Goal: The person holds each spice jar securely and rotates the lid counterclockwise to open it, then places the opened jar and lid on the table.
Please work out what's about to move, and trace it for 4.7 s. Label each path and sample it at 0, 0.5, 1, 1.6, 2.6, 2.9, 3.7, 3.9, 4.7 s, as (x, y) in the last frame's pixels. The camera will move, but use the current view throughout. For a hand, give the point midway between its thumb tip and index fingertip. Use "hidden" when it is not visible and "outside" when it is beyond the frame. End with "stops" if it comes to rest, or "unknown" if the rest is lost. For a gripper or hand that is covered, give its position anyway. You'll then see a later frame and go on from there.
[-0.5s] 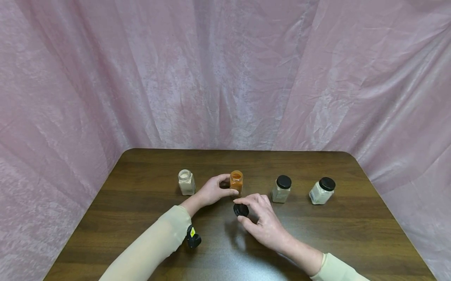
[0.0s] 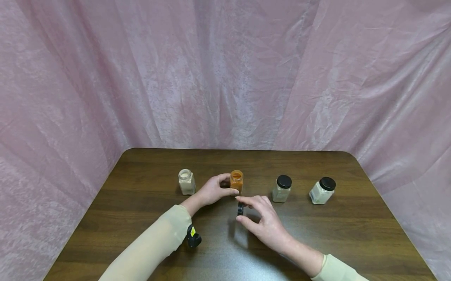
black jar lid with white liner: (240, 209) (240, 217) (240, 222) (238, 227) (236, 224) stops
left hand: (236, 184) (236, 185) (236, 184) (236, 184) (236, 184) (236, 184) (236, 184) (236, 184) (230, 175)
right hand: (235, 208) (239, 219) (234, 217) (232, 226) (230, 224) (230, 225) (231, 220) (232, 215) (248, 206)

